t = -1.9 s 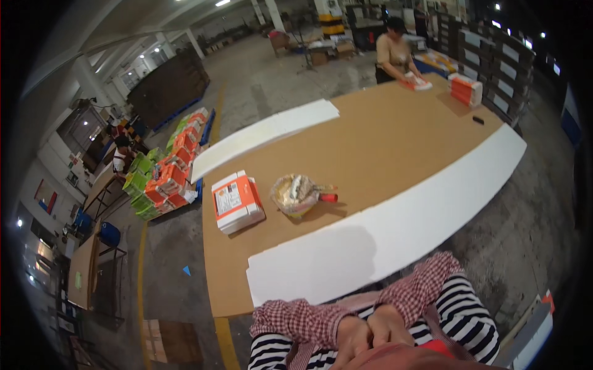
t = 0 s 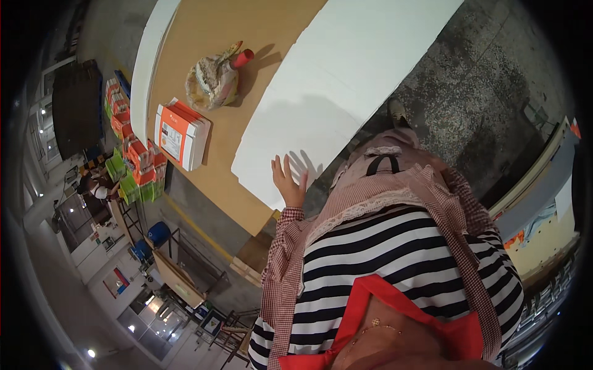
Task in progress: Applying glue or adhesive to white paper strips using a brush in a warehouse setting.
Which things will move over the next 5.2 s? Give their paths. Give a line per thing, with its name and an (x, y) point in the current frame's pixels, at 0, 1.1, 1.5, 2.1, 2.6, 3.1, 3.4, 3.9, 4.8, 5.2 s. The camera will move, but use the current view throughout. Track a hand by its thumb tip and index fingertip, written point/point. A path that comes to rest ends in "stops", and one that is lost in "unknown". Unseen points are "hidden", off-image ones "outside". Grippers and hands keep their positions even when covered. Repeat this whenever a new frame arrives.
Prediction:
fanned row of white cardboard sheets: (347, 69) (353, 77) (374, 61) (350, 78) (333, 82) (320, 85) (329, 87) (340, 84) (336, 71) (340, 79)
left hand: (305, 171)/(287, 157) (320, 178)/(306, 152) (317, 179)/(305, 154) (322, 177)/(306, 153) (322, 175)/(306, 153) (323, 174)/(307, 152) (321, 176)/(306, 154) (320, 178)/(305, 154) unknown
right hand: (424, 146)/(418, 149) (368, 103)/(369, 96) (368, 109)/(371, 103) (367, 111)/(371, 101) (368, 107)/(374, 96) (362, 92)/(370, 96) (362, 94)/(370, 96) (371, 99)/(374, 96) (365, 92)/(370, 93) (363, 94)/(371, 96)

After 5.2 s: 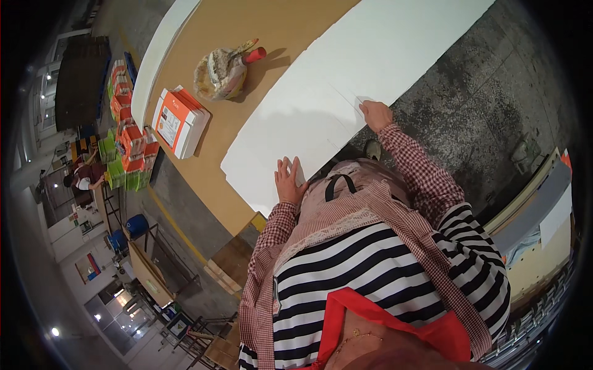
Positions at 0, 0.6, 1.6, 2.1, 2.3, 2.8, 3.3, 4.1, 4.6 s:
right hand: (360, 107)/(367, 110) (364, 110)/(371, 104) (369, 104)/(374, 98) (366, 106)/(372, 101) (364, 106)/(370, 102) (371, 94)/(376, 89) (367, 92)/(372, 92) (376, 97)/(380, 91) (377, 98)/(383, 91)

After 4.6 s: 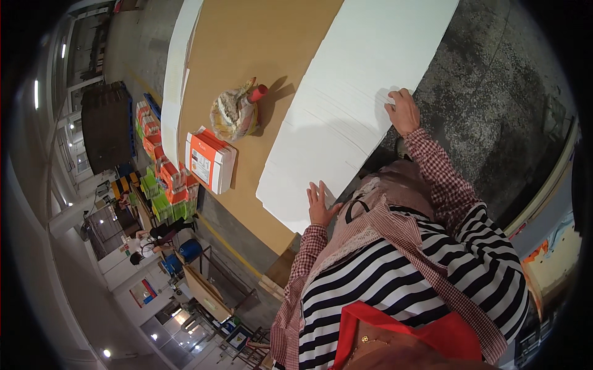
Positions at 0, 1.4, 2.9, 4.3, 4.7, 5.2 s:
fanned row of white cardboard sheets: (350, 80) (351, 85) (341, 108) (341, 102) stops
right hand: (387, 106)/(391, 97) (379, 96)/(384, 95) (381, 121)/(381, 117) (368, 130)/(372, 122) stops

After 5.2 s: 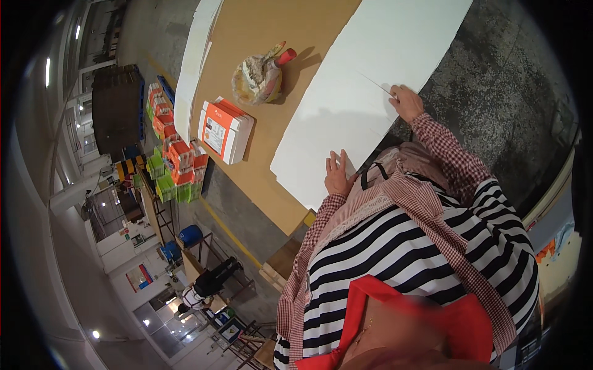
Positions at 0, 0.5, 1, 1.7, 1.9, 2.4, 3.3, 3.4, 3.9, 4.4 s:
right hand: (390, 100)/(394, 97) (382, 109)/(390, 106) (383, 106)/(395, 109) (383, 103)/(389, 104) (391, 98)/(396, 96) (395, 108)/(398, 103) (389, 103)/(395, 105) (392, 101)/(397, 101) (392, 107)/(398, 105) (395, 109)/(399, 108)

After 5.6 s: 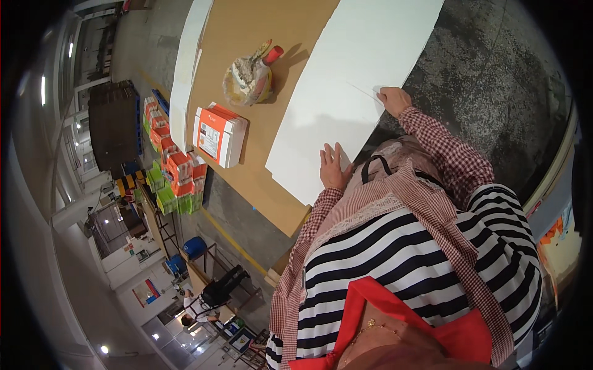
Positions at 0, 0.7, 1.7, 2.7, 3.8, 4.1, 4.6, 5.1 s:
right hand: (378, 96)/(383, 96) (378, 100)/(384, 98) (379, 98)/(384, 95) (369, 99)/(377, 106) (377, 107)/(380, 105) (374, 109)/(378, 104) stops

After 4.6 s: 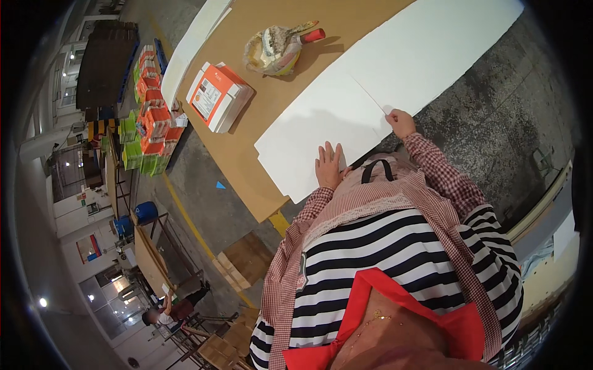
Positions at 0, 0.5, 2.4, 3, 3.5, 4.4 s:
fanned row of white cardboard sheets: (375, 81) (378, 81) (382, 83) (388, 80) (392, 76) (406, 60)
left hand: (350, 169)/(339, 145) (347, 169)/(337, 145) (323, 84)/(318, 72) (334, 64)/(332, 67) (345, 51)/(343, 53) (366, 118)/(353, 109)
right hand: (385, 118)/(390, 119) (384, 120)/(389, 119) (397, 149)/(394, 149) (426, 120)/(402, 115) (442, 116)/(423, 123) (475, 122)/(468, 121)

